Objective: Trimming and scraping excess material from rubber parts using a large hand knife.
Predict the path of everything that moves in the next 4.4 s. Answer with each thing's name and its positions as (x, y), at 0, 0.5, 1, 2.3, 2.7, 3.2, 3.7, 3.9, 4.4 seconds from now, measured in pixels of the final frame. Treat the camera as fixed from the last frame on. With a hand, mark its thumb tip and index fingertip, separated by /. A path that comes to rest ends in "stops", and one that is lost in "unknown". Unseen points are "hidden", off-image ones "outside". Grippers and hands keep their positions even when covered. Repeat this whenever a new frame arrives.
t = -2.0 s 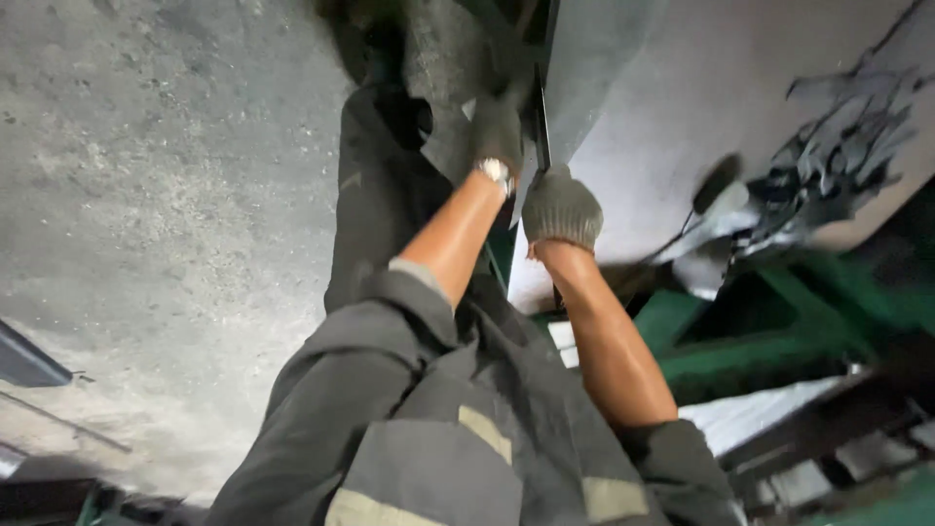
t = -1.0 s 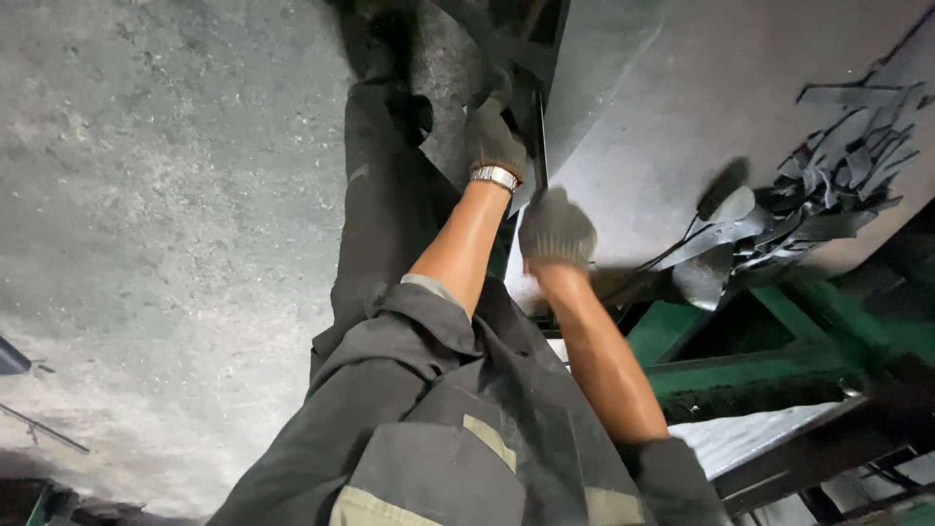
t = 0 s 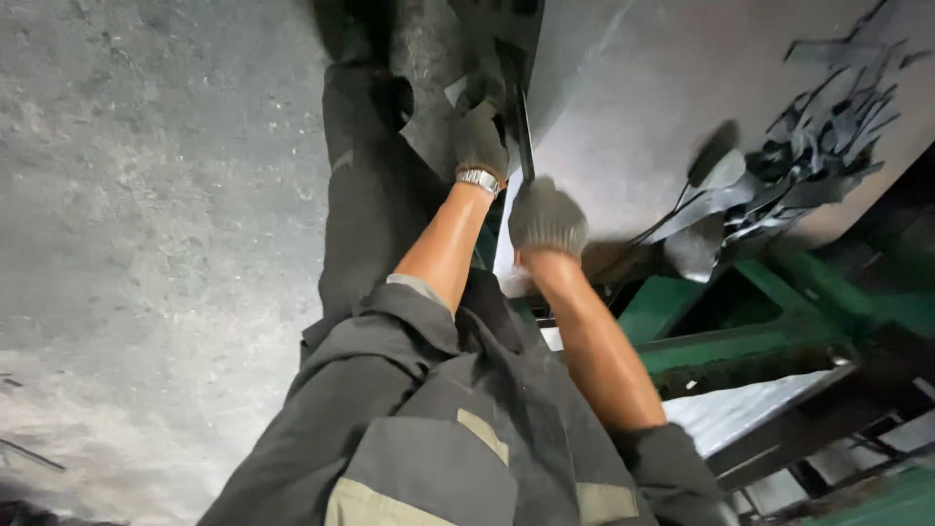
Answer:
large hand knife: (526, 161) (525, 140) (524, 164) (439, 69) outside outside hidden hidden hidden
long narrow rubber strip: (479, 51) (462, 46) (465, 70) outside hidden hidden hidden hidden hidden
left hand: (496, 99)/(498, 88) (486, 97)/(493, 89) (502, 101)/(503, 96) outside unknown
right hand: (527, 186)/(538, 202) (523, 208)/(531, 214) (521, 186)/(534, 197) (439, 101)/(464, 105) outside outside unknown

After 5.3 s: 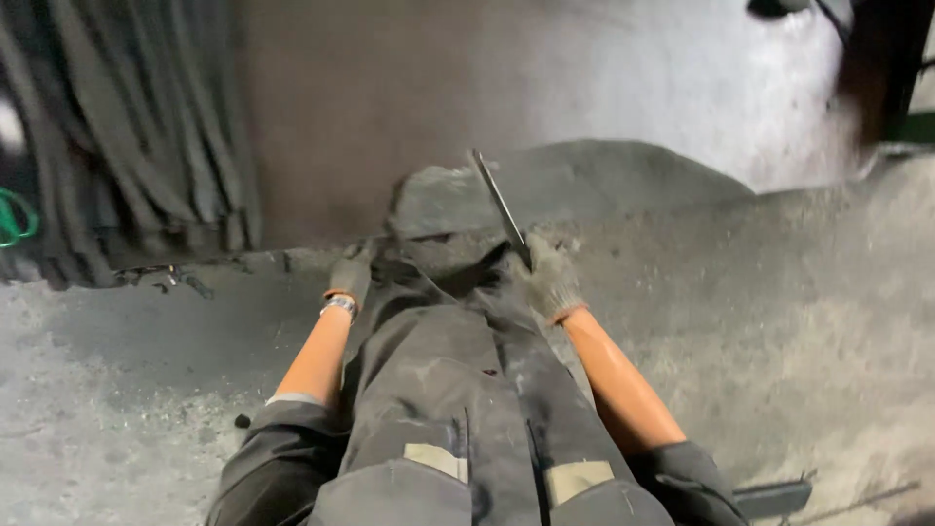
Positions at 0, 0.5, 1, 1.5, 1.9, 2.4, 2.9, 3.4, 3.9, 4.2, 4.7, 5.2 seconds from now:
large hand knife: (508, 222) (658, 252) (688, 227) (683, 214) (676, 222) (689, 225) (690, 218) (686, 217) (737, 234) (836, 156) (815, 10) (815, 15)
curved gray rubber sheet: (570, 184) (596, 181) (600, 181) (617, 169) (645, 175) (636, 182) (642, 181) (638, 173) (650, 165) (622, 167) (625, 167) (635, 147)
left hand: (369, 240)/(366, 243) (459, 227)/(476, 215) (460, 221)/(473, 221) (476, 223)/(478, 224) (485, 222)/(490, 224) (504, 223)/(511, 225) (530, 216)/(533, 222) (532, 211)/(533, 217) (548, 257)/(551, 242) (552, 261)/(554, 239) (579, 217)/(584, 225) (604, 206)/(608, 222)
right hand: (512, 259)/(523, 247) (640, 276)/(639, 282) (677, 213)/(666, 217) (670, 201)/(652, 210) (673, 206)/(659, 209) (687, 215)/(668, 217) (700, 201)/(682, 203) (693, 200)/(673, 206) (730, 226)/(711, 227) (833, 174)/(828, 166) (832, 21)/(810, 24) (815, 54)/(822, 31)

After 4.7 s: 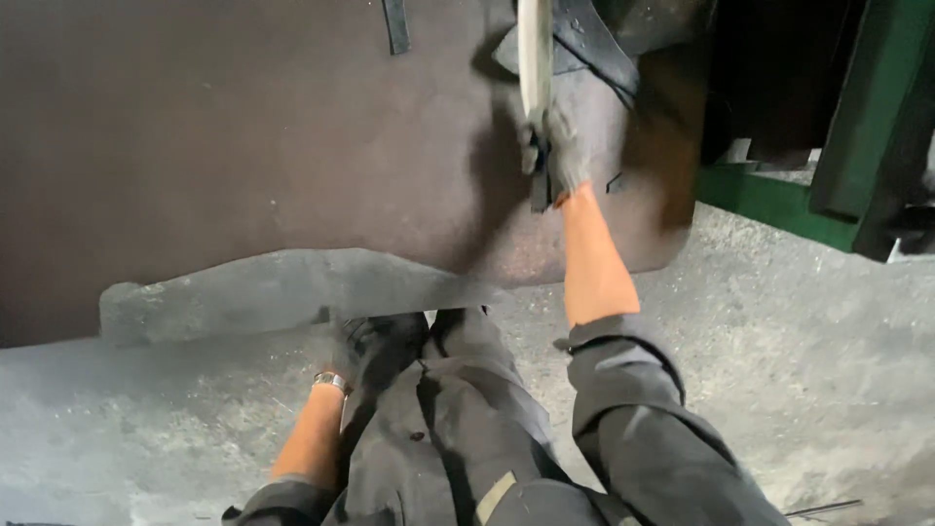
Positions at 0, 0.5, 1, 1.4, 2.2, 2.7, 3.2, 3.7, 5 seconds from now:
large hand knife: (536, 91) (524, 104) (534, 69) (527, 89) (523, 57) (396, 261) (248, 328) (230, 335) (555, 335)
curved gray rubber sheet: (292, 289) (278, 280) (278, 285) (268, 286) (264, 280) (252, 308) (199, 319) (175, 338) (281, 314)
left hand: (320, 305)/(346, 303) (334, 301)/(361, 307) (335, 300)/(359, 305) (336, 298)/(360, 302) (371, 343)/(351, 318) (215, 318)/(239, 310) (180, 311)/(205, 316) (162, 320)/(189, 326) (355, 301)/(356, 296)
right hand: (551, 109)/(541, 104) (528, 154)/(535, 124) (553, 88)/(539, 96) (533, 137)/(539, 104) (527, 112)/(532, 74) (406, 286)/(410, 263) (258, 355)/(268, 330) (239, 364)/(249, 338) (557, 368)/(558, 346)

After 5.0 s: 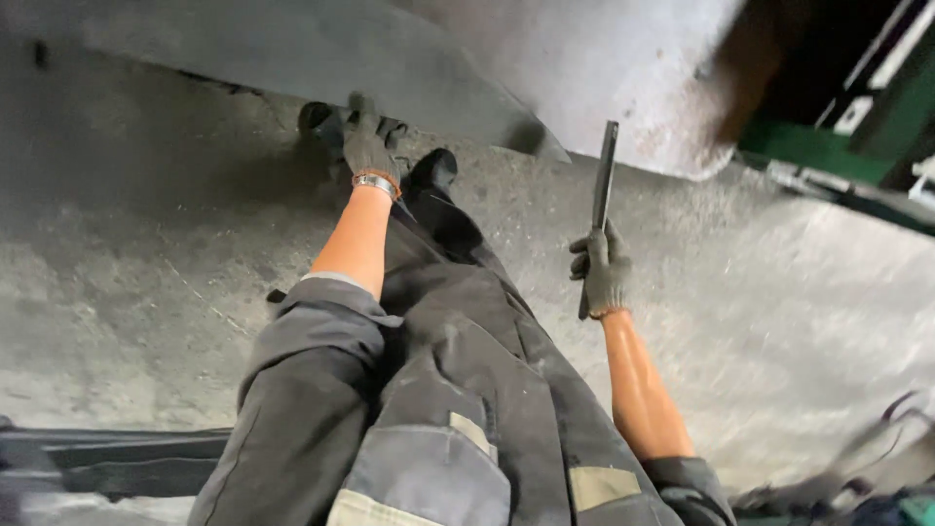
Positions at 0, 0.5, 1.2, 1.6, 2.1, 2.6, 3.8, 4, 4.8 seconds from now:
large hand knife: (602, 202) (607, 222) (554, 165) (272, 64) outside outside (14, 11) (19, 17) (37, 20)
curved gray rubber sheet: (307, 51) (368, 48) (274, 36) (140, 15) (88, 25) (39, 32) outside stops
left hand: (375, 104)/(368, 109) (487, 129)/(483, 135) (385, 103)/(393, 110) (142, 40)/(171, 70) (102, 24)/(115, 21) (85, 9)/(84, 5) (71, 19)/(81, 13) (54, 27)/(61, 14) (101, 19)/(112, 14)
right hand: (597, 234)/(595, 218) (600, 249)/(599, 235) (556, 196)/(548, 197) (296, 92)/(317, 84) outside outside (46, 27)/(57, 16) (41, 25)/(63, 23) (57, 30)/(74, 20)

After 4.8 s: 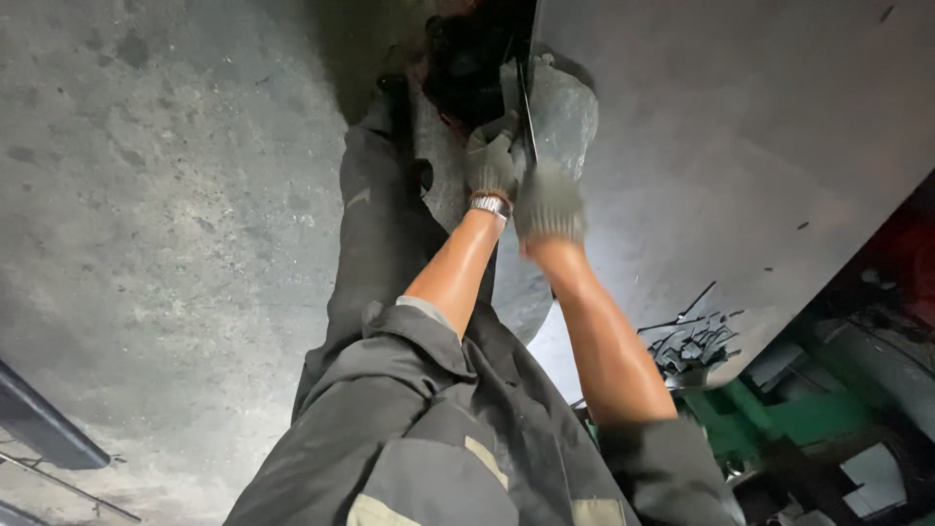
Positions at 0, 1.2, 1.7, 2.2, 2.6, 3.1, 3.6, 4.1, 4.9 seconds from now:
large hand knife: (529, 143) (523, 176) (513, 199) (517, 197) (511, 228) (518, 273) (509, 257) (509, 256) (507, 313)
long narrow rubber strip: (508, 99) (497, 110) (470, 134) (460, 139) (467, 150) (473, 181) (469, 187) (458, 188) (481, 241)
left hand: (512, 117)/(515, 121) (509, 155)/(508, 156) (489, 164)/(494, 163) (470, 170)/(475, 172) (480, 184)/(481, 198) (492, 216)/(489, 209) (478, 207)/(481, 205) (475, 213)/(463, 200) (490, 255)/(479, 243)
right hand: (531, 178)/(537, 184) (515, 199)/(523, 201) (514, 241)/(520, 247) (517, 271)/(522, 274) (509, 260)/(514, 262) (516, 302)/(522, 301) (509, 305)/(514, 301) (509, 319)/(515, 310) (508, 334)/(516, 335)

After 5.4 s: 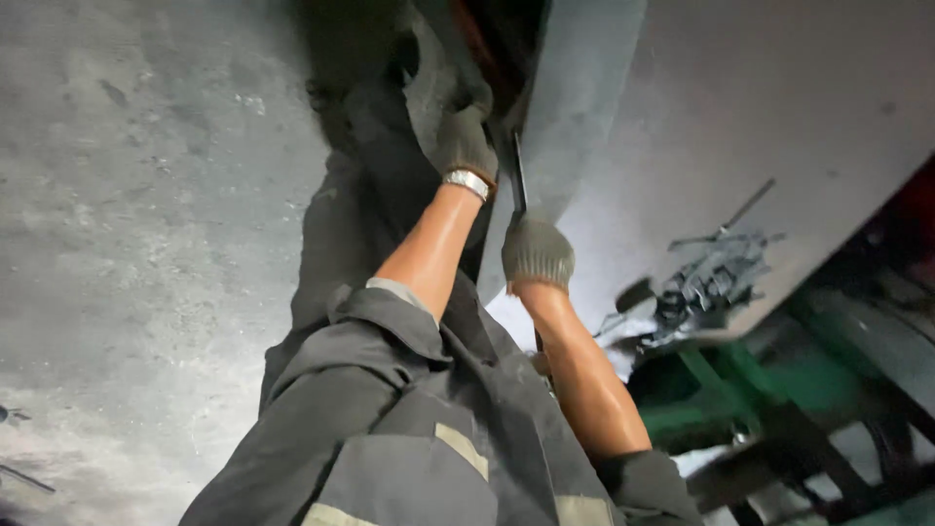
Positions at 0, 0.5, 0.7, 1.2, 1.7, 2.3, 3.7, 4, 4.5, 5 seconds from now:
large hand knife: (520, 193) (517, 194) (515, 189) (514, 214) (509, 207) (508, 226) (499, 253) (495, 285) (495, 263) (491, 294)
long narrow rubber strip: (465, 66) (467, 80) (483, 102) (479, 118) (458, 129) (477, 164) (468, 195) (451, 193) (448, 201) (462, 219)
left hand: (478, 87)/(473, 81) (487, 110)/(496, 102) (507, 144)/(505, 143) (487, 158)/(477, 142) (469, 153)/(480, 150) (490, 185)/(491, 179) (475, 223)/(474, 208) (462, 215)/(479, 223) (485, 243)/(477, 236) (471, 244)/(470, 228)
right hand: (520, 216)/(525, 230) (512, 229)/(513, 247) (515, 223)/(519, 227) (512, 234)/(518, 252) (502, 240)/(508, 247) (505, 247)/(512, 253) (494, 285)/(500, 292) (493, 306)/(504, 313) (496, 283)/(504, 285) (487, 316)/(495, 318)

